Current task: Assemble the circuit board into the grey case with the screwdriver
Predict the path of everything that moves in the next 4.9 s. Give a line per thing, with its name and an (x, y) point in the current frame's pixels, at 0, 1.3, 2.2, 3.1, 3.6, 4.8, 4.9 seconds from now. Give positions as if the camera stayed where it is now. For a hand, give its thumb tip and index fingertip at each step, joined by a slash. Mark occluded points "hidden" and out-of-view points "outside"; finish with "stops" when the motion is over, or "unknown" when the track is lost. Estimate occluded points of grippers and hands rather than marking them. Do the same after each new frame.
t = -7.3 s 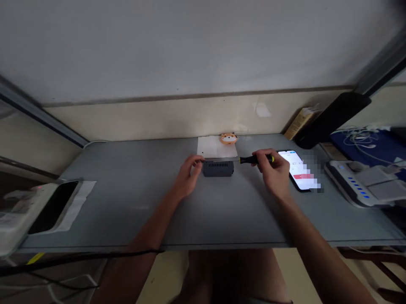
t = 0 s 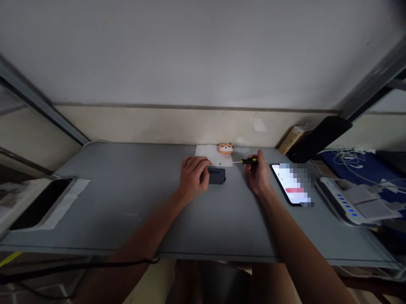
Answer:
black and yellow screwdriver: (245, 161) (250, 162) (253, 161) (251, 160) (262, 172) (223, 186) (224, 185)
left hand: (204, 166)/(211, 164) (212, 176)/(222, 170) (203, 168)/(211, 165) (205, 172)/(209, 162) (203, 167)/(203, 165) (199, 168)/(205, 170) (202, 171)/(206, 171)
right hand: (259, 144)/(250, 157) (261, 148)/(256, 158) (262, 147)/(257, 158) (261, 147)/(256, 158) (272, 159)/(261, 169) (220, 179)/(219, 190) (223, 178)/(221, 189)

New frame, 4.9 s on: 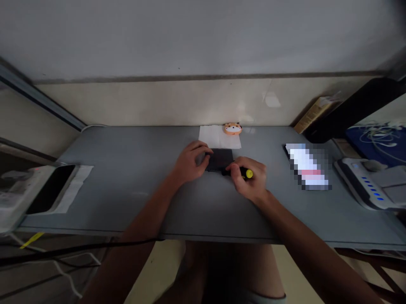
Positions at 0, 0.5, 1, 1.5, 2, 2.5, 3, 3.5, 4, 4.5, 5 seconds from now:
dark grey case: (219, 160) (219, 160) (218, 159) (218, 159) (207, 169) (206, 170) (223, 174) (223, 174) (223, 174) (224, 174) (224, 166)
black and yellow screwdriver: (233, 171) (243, 157) (251, 150) (252, 150) (251, 156) (245, 159) (256, 150) (249, 151) (254, 147) (265, 148) (256, 163)
tiny black screw: hidden hidden hidden hidden (233, 155) (233, 155) (230, 155) (222, 152) (215, 149) (208, 146) (208, 146)
left hand: (207, 155)/(211, 156) (215, 161)/(214, 163) (207, 137)/(208, 140) (207, 148)/(208, 146) (205, 155)/(218, 150) (212, 161)/(217, 155) (219, 159)/(227, 159) (219, 156)/(222, 158) (210, 143)/(212, 144) (222, 173)/(224, 161) (222, 177)/(227, 155)
right hand: (231, 164)/(229, 176) (256, 141)/(246, 153) (266, 138)/(255, 148) (268, 137)/(258, 147) (262, 140)/(254, 152) (254, 142)/(248, 155) (271, 135)/(262, 147) (263, 133)/(254, 146) (271, 132)/(260, 144) (287, 133)/(272, 145) (260, 144)/(258, 161)

